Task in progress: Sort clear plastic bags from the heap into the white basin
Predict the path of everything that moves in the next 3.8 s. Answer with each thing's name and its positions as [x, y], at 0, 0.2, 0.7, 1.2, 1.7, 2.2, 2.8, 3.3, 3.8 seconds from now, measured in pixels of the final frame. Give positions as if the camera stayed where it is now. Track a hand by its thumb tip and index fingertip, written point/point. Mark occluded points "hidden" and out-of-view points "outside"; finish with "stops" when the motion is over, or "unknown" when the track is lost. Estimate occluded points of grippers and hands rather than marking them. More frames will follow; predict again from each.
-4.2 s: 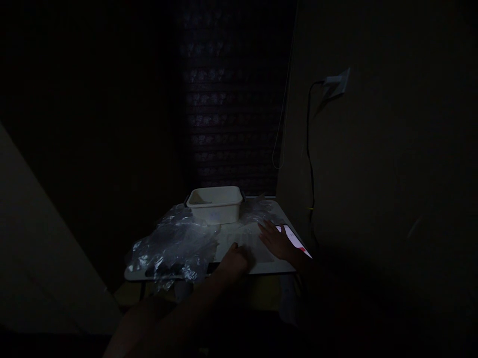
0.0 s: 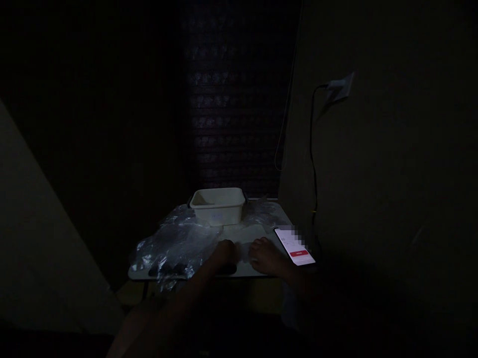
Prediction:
clear plastic bag: [244, 251] [243, 251] [243, 250] [247, 251] [250, 251] [248, 250] [254, 249] [257, 249] [254, 253]
left hand: [235, 253]/[235, 252] [231, 264]/[234, 261] [233, 265]/[235, 263] [238, 253]/[241, 244] [248, 256]/[244, 245] [248, 257]/[244, 245] unknown
right hand: [253, 264]/[251, 260] [248, 267]/[248, 264] [248, 254]/[249, 258] [257, 255]/[249, 253] [255, 252]/[251, 243] [249, 254]/[248, 242] [263, 249]/[263, 239] [269, 243]/[269, 236] [270, 256]/[271, 261]

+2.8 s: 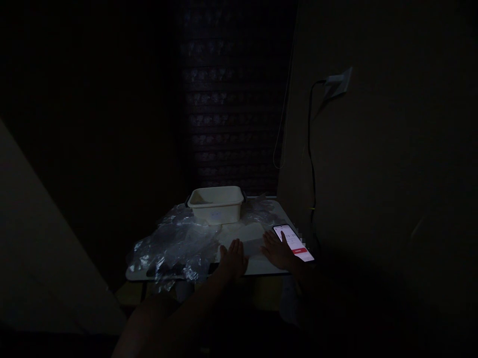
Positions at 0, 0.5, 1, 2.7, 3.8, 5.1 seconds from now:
clear plastic bag: [253, 248] [256, 247] [252, 251] [258, 256] [251, 239] [251, 250]
right hand: [261, 248]/[261, 237] [268, 242]/[267, 234] [269, 255]/[270, 259] [269, 262]/[268, 262] [255, 239]/[256, 239] [265, 242]/[259, 235]

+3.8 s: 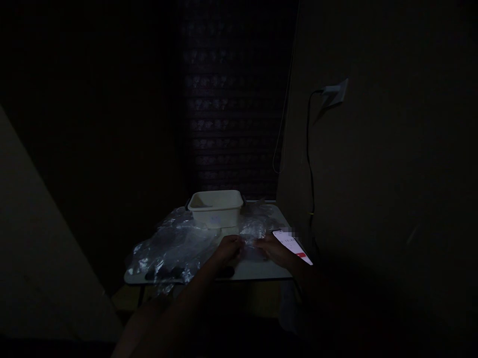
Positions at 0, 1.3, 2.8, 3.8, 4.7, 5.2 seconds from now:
clear plastic bag: [250, 244] [250, 254] [243, 265] hidden [248, 257] [245, 250]
left hand: [244, 244]/[242, 247] [240, 251]/[240, 240] [253, 284]/[246, 254] unknown
right hand: [254, 243]/[255, 243] [264, 246]/[259, 239] [241, 267]/[239, 252] unknown

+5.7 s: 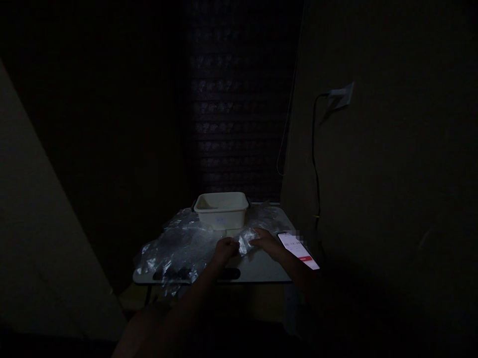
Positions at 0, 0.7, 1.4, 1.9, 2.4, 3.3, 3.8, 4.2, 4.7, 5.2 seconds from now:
clear plastic bag: [246, 241] [240, 243] [232, 234] [220, 229] [227, 207] [207, 214] [210, 218] [205, 216] [205, 217] [209, 213]
left hand: [240, 244]/[238, 248] [236, 238]/[236, 239] [225, 237]/[223, 238] [211, 231]/[211, 229] [197, 219]/[204, 210] [197, 229]/[200, 226] [199, 226]/[201, 224] [200, 226]/[202, 224] [202, 226]/[201, 225] [201, 224]/[204, 213]
right hand: [249, 242]/[248, 232] [245, 246]/[245, 246] [235, 231]/[237, 233] [225, 223]/[228, 225] [235, 208]/[234, 209] [215, 211]/[215, 211] [215, 214]/[215, 210] [210, 211]/[206, 216] [210, 216]/[208, 219] [216, 207]/[213, 209]

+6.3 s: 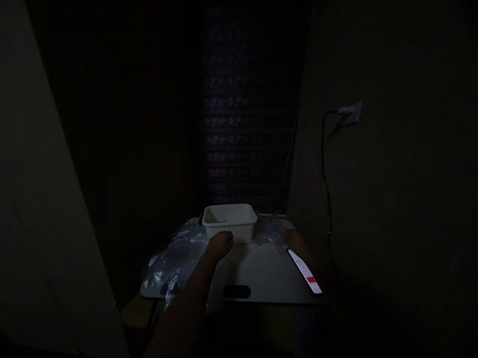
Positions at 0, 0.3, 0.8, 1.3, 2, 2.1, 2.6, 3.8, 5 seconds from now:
clear plastic bag: hidden hidden hidden [223, 267] [240, 256] [242, 256] [246, 247] [253, 239] [263, 242]
left hand: [230, 240]/[231, 240] [234, 242]/[233, 246] [224, 246]/[224, 251] [221, 247]/[221, 252] [237, 252]/[239, 242] [237, 251]/[239, 243] [235, 249]/[236, 244] [244, 237]/[243, 238] [254, 242]/[250, 232]

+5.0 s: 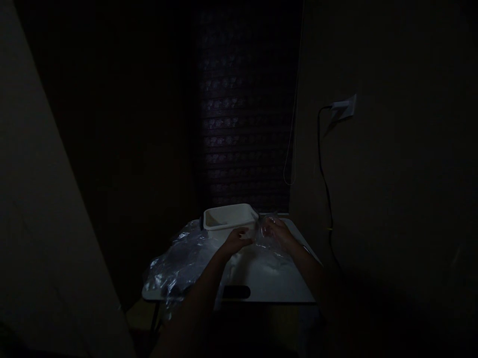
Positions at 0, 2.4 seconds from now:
clear plastic bag: [262, 242] [265, 263]
left hand: [253, 242]/[249, 232] [251, 266]/[250, 265]
right hand: [266, 219]/[266, 223] [284, 260]/[281, 260]

